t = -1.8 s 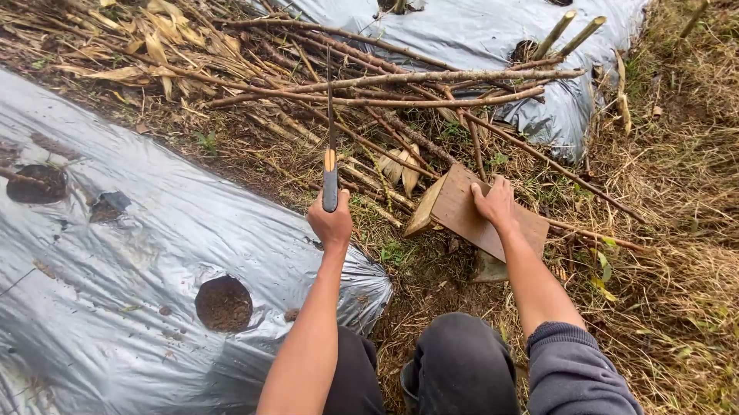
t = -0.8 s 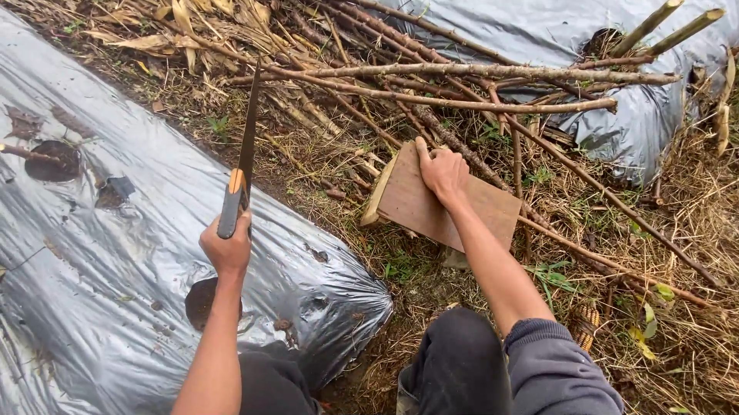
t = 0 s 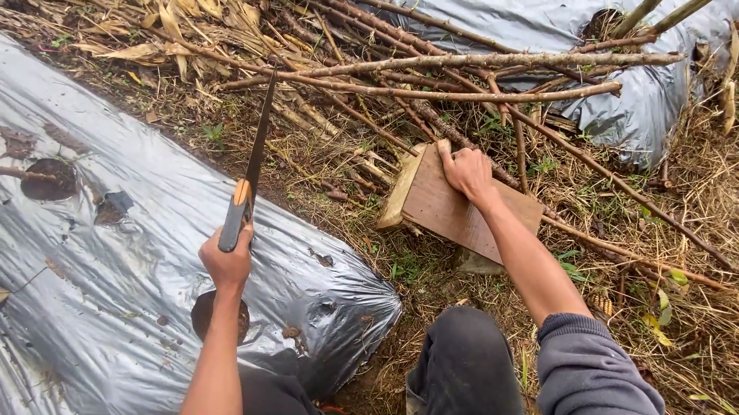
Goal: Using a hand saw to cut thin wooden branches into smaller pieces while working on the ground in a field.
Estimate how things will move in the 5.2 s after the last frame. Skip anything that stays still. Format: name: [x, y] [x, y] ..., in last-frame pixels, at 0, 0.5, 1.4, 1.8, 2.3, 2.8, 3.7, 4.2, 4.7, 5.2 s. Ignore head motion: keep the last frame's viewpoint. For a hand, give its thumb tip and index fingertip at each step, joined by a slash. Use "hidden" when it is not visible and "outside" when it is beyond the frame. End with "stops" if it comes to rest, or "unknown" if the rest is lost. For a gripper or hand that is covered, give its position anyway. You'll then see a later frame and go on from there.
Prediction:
hand saw with grey and orange handle: [247, 179] [245, 186] [202, 194] [199, 200] [193, 197] [194, 196] [200, 186] [213, 188] [194, 177] [309, 186]
small wooden stool: [465, 207] [456, 223] stops
long thin brown branch: [416, 95] [411, 110] [469, 172] [468, 208] [532, 184] outside [604, 252] [559, 207] [545, 213] [523, 214]
left hand: [250, 225]/[242, 241] [245, 230]/[240, 251] [227, 229]/[236, 236] [233, 227]/[239, 230] [227, 222]/[226, 218] [234, 211]/[231, 211] [246, 203]/[231, 207] [258, 207]/[255, 216] [247, 212]/[246, 223] [335, 269]/[333, 285]
right hand: [439, 146]/[451, 174] [438, 118]/[445, 109] [530, 208]/[564, 222] [663, 307]/[710, 342] [726, 305]/outside outside [508, 194]/[512, 207] [435, 182]/[456, 161] [447, 197]/[465, 196] [391, 194]/[409, 189]

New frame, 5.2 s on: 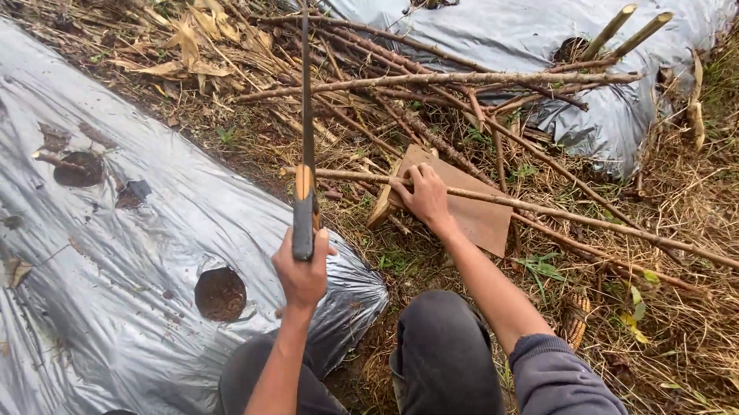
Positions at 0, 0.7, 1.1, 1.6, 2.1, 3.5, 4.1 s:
hand saw with grey and orange handle: [306, 156] [382, 226] [381, 222] [380, 227] [377, 219] [375, 241] [367, 265]
long thin brown branch: [525, 206] [517, 206] [520, 214] [525, 216] [524, 218] [522, 231] [518, 234]
left hand: [329, 230]/[328, 246] [404, 299]/[394, 305] [398, 292]/[391, 301] [391, 295]/[385, 316] [390, 285]/[387, 307] [376, 314]/[374, 325] [368, 344]/[364, 343]
right hand: [391, 182]/[407, 177] [385, 178]/[408, 178] [385, 176]/[408, 180] [385, 178]/[411, 175] [383, 177]/[408, 178] [391, 187]/[413, 195] [392, 188]/[409, 194]

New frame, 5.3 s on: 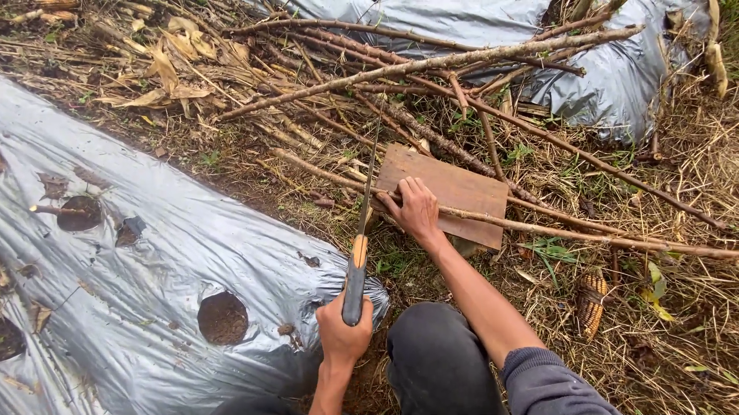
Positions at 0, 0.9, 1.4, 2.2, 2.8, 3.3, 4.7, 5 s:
hand saw with grey and orange handle: [361, 231] [346, 317] [355, 279] [343, 323] [345, 317] [346, 298] [335, 329] [351, 253]
left hand: [365, 300]/[362, 310] [348, 406]/[344, 389] [359, 362]/[355, 367] [342, 412]/[339, 393] [345, 409]/[344, 389] [349, 388]/[348, 387] [337, 410]/[333, 386] [353, 328]/[344, 349]

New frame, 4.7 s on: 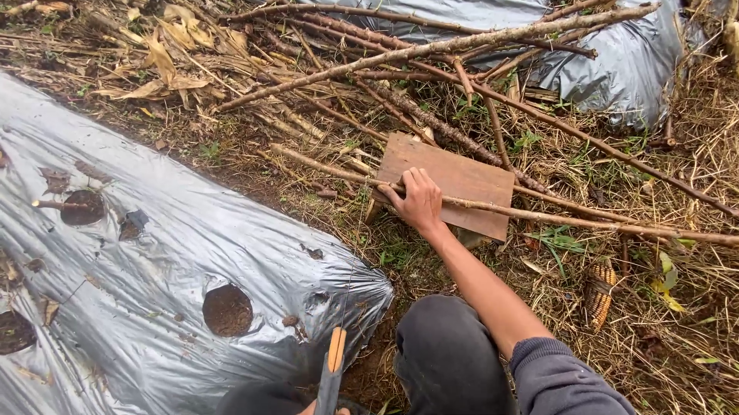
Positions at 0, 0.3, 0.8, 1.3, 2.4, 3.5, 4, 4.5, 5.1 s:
hand saw with grey and orange handle: [341, 318] [357, 243] [345, 293] [342, 315] [362, 226] [287, 238] [274, 237] [291, 233] [366, 250]
long thin brown branch: [522, 214] [527, 218] [522, 216] [521, 216] [545, 225] [564, 219] [527, 209] [524, 204] [522, 204]
short cut branch piece: [319, 166] [323, 164] [322, 164] [320, 170] [334, 172] [367, 220] stops
short cut branch piece: hidden hidden hidden hidden hidden [385, 174] [339, 164] stops
left hand: [342, 397]/[339, 374] [359, 318]/[349, 338] [343, 382]/[340, 371] [339, 403]/[337, 385] [359, 297]/[348, 319] [286, 306]/[287, 321] [278, 305]/[279, 319] [301, 315]/[303, 324] [368, 332]/[365, 343]
right hand: [382, 186]/[403, 187] [384, 182]/[406, 188] [383, 182]/[406, 187] [382, 186]/[406, 191] [388, 183]/[410, 189] [445, 192]/[448, 186] [382, 180]/[386, 169] [391, 178]/[404, 176] [387, 178]/[404, 178]

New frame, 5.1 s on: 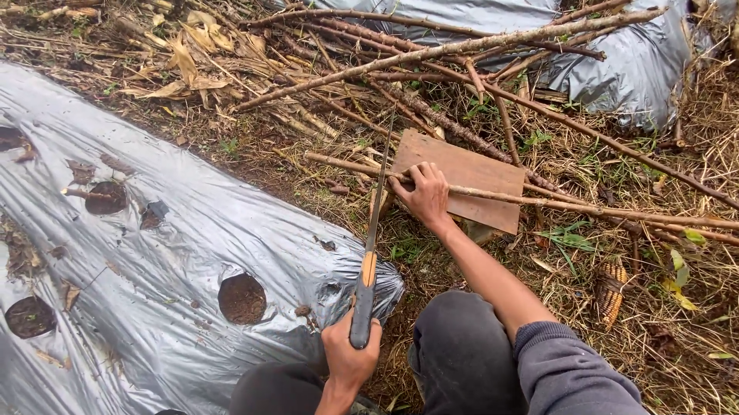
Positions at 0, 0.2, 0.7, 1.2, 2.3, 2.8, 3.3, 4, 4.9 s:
hand saw with grey and orange handle: [372, 242] [373, 248] [377, 254] [370, 274] [364, 283] [376, 262] [375, 211] [370, 226] [372, 210]
left hand: [374, 321]/[370, 332] [376, 326]/[371, 340] [383, 332]/[380, 344] [375, 356]/[372, 355] [369, 368]/[366, 372] [381, 349]/[379, 339] [378, 279]/[370, 295] [372, 295]/[365, 314] [371, 275]/[363, 293]

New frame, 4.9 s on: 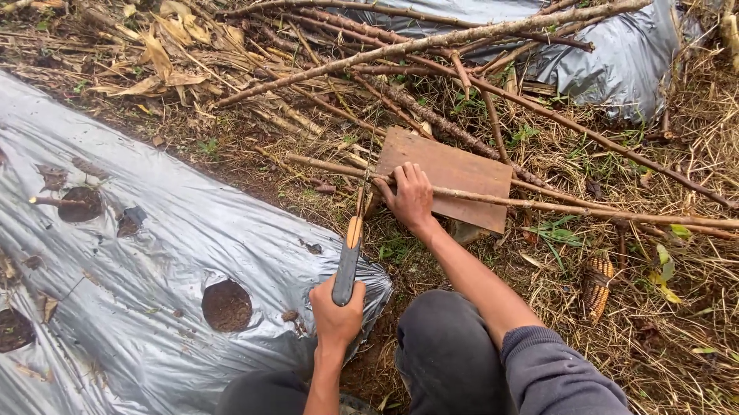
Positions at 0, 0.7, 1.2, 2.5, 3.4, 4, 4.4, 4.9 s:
hand saw with grey and orange handle: [357, 214] [359, 217] [349, 268] [354, 282] [359, 226] [354, 252] [348, 229] [257, 211]
long thin brown branch: [515, 203] [514, 204] [510, 202] [520, 203] [527, 207] [520, 205] [568, 205] [561, 208]
short cut branch piece: [324, 165] [325, 164] [324, 165] [328, 164] [329, 163] [326, 166] [346, 178] [346, 178]
left hand: [356, 282]/[348, 302] [359, 287]/[351, 308] [352, 346]/[348, 357] [359, 366]/[356, 365] [361, 298]/[354, 321] [356, 327]/[350, 350] [352, 298]/[353, 308] [254, 286]/[258, 296]
right hand: [375, 176]/[396, 179] [374, 176]/[395, 181] [373, 178]/[394, 181] [378, 177]/[399, 181] [381, 176]/[401, 179] [379, 176]/[399, 179] [378, 175]/[399, 179] [445, 187]/[456, 187]

